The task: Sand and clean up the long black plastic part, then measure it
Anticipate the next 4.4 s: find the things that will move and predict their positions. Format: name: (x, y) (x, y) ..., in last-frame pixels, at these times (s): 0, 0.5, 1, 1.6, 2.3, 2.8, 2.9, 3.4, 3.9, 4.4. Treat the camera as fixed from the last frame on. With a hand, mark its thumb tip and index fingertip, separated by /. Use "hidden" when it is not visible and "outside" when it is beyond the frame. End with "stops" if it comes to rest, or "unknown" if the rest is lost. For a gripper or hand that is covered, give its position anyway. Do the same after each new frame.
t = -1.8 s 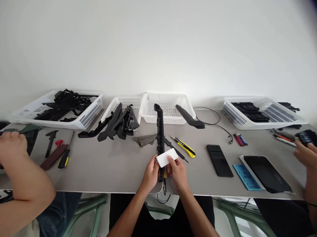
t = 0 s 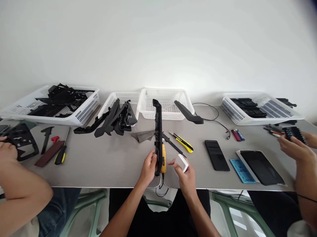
white and green sanding sponge: (181, 163) (168, 167) (171, 160) (166, 155) (168, 162) (167, 164) (166, 168) (170, 163) (168, 159) (162, 157)
right hand: (174, 163)/(174, 164) (164, 170)/(166, 162) (166, 164)/(167, 156) (161, 157)/(163, 150) (163, 163)/(166, 156) (162, 169)/(163, 161) (162, 170)/(163, 161) (164, 164)/(167, 157) (162, 160)/(166, 153) (158, 157)/(161, 151)

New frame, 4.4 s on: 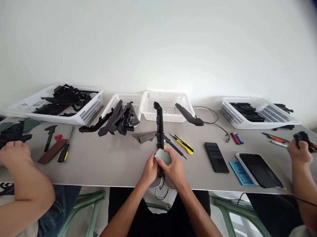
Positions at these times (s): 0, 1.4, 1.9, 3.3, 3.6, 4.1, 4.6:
long black plastic part: (160, 139) (161, 138) (161, 139) (159, 150) (158, 152) (161, 152) (162, 152)
white and green sanding sponge: (163, 157) (170, 166) (164, 157) (169, 164) (172, 161) (171, 159) (170, 159)
left hand: (159, 155)/(162, 154) (157, 154)/(161, 153) (158, 154)/(161, 153) (159, 154)/(160, 154) (158, 155)/(160, 158) (160, 159)/(163, 159) (161, 160)/(164, 160)
right hand: (159, 157)/(162, 152) (164, 168)/(167, 160) (161, 157)/(163, 150) (164, 168)/(168, 159) (168, 158)/(169, 163) (166, 157)/(168, 161) (167, 155)/(169, 158)

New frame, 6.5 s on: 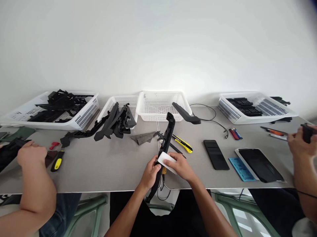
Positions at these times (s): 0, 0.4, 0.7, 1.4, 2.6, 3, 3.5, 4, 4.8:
white and green sanding sponge: (167, 162) (183, 152) (174, 160) (170, 160) (174, 153) (171, 151) (171, 153) (174, 150) (171, 150)
right hand: (164, 159)/(167, 162) (178, 149)/(180, 153) (171, 163)/(174, 158) (169, 164)/(171, 159) (173, 158)/(174, 152) (170, 156)/(171, 146) (176, 146)/(170, 156) (177, 144)/(178, 155) (176, 144)/(176, 154)

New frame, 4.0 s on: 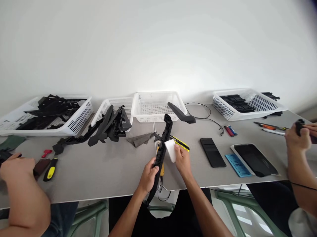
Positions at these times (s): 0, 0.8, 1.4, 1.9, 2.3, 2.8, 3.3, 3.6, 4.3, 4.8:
long black plastic part: (160, 157) (160, 157) (158, 157) (157, 167) (159, 170) (160, 170) (159, 170) (160, 171) (158, 172) (157, 173)
white and green sanding sponge: (171, 151) (168, 151) (169, 149) (162, 158) (165, 166) (171, 161) (168, 169) (172, 157) (168, 171) (171, 163)
left hand: (159, 166)/(162, 164) (160, 166)/(163, 165) (157, 165)/(159, 153) (156, 160)/(158, 161) (160, 162)/(161, 160) (160, 163)/(162, 160) (161, 165)/(162, 161) (161, 170)/(163, 165) (159, 165)/(161, 159) (158, 167)/(162, 161)
right hand: (174, 145)/(175, 156) (173, 144)/(173, 154) (175, 145)/(172, 154) (162, 158)/(165, 154) (163, 168)/(168, 164) (167, 162)/(172, 161) (166, 170)/(170, 166) (167, 159)/(173, 158) (166, 161)/(167, 169) (166, 159)/(168, 165)

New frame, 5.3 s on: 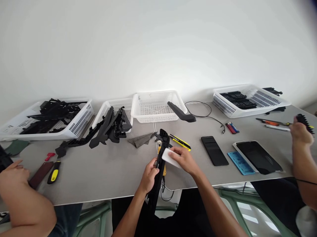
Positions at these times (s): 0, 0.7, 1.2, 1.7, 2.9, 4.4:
white and green sanding sponge: (172, 157) (172, 158) (169, 154) (165, 169) (165, 170) (168, 163)
left hand: (160, 169)/(163, 163) (160, 169)/(163, 163) (158, 161)/(162, 160) unknown
right hand: (166, 156)/(168, 161) (167, 152)/(170, 156) (165, 151)/(166, 155) (160, 162)/(163, 166) (160, 169)/(165, 167) (163, 160)/(169, 159)

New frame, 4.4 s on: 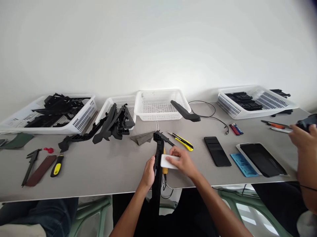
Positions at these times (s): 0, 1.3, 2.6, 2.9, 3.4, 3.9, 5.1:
white and green sanding sponge: (170, 161) (174, 161) (166, 165) (170, 159) (167, 160) (170, 156) (175, 144)
left hand: (153, 156)/(158, 155) (151, 155)/(158, 153) (151, 155)/(155, 154) (152, 155)/(156, 154) (151, 155)/(158, 155) (156, 156)/(164, 156) (157, 157)/(167, 161)
right hand: (165, 158)/(171, 158) (170, 164)/(172, 164) (169, 173)/(161, 163) (168, 168)/(164, 156) (167, 169)/(161, 157) (173, 163)/(165, 153) (180, 151)/(168, 143)

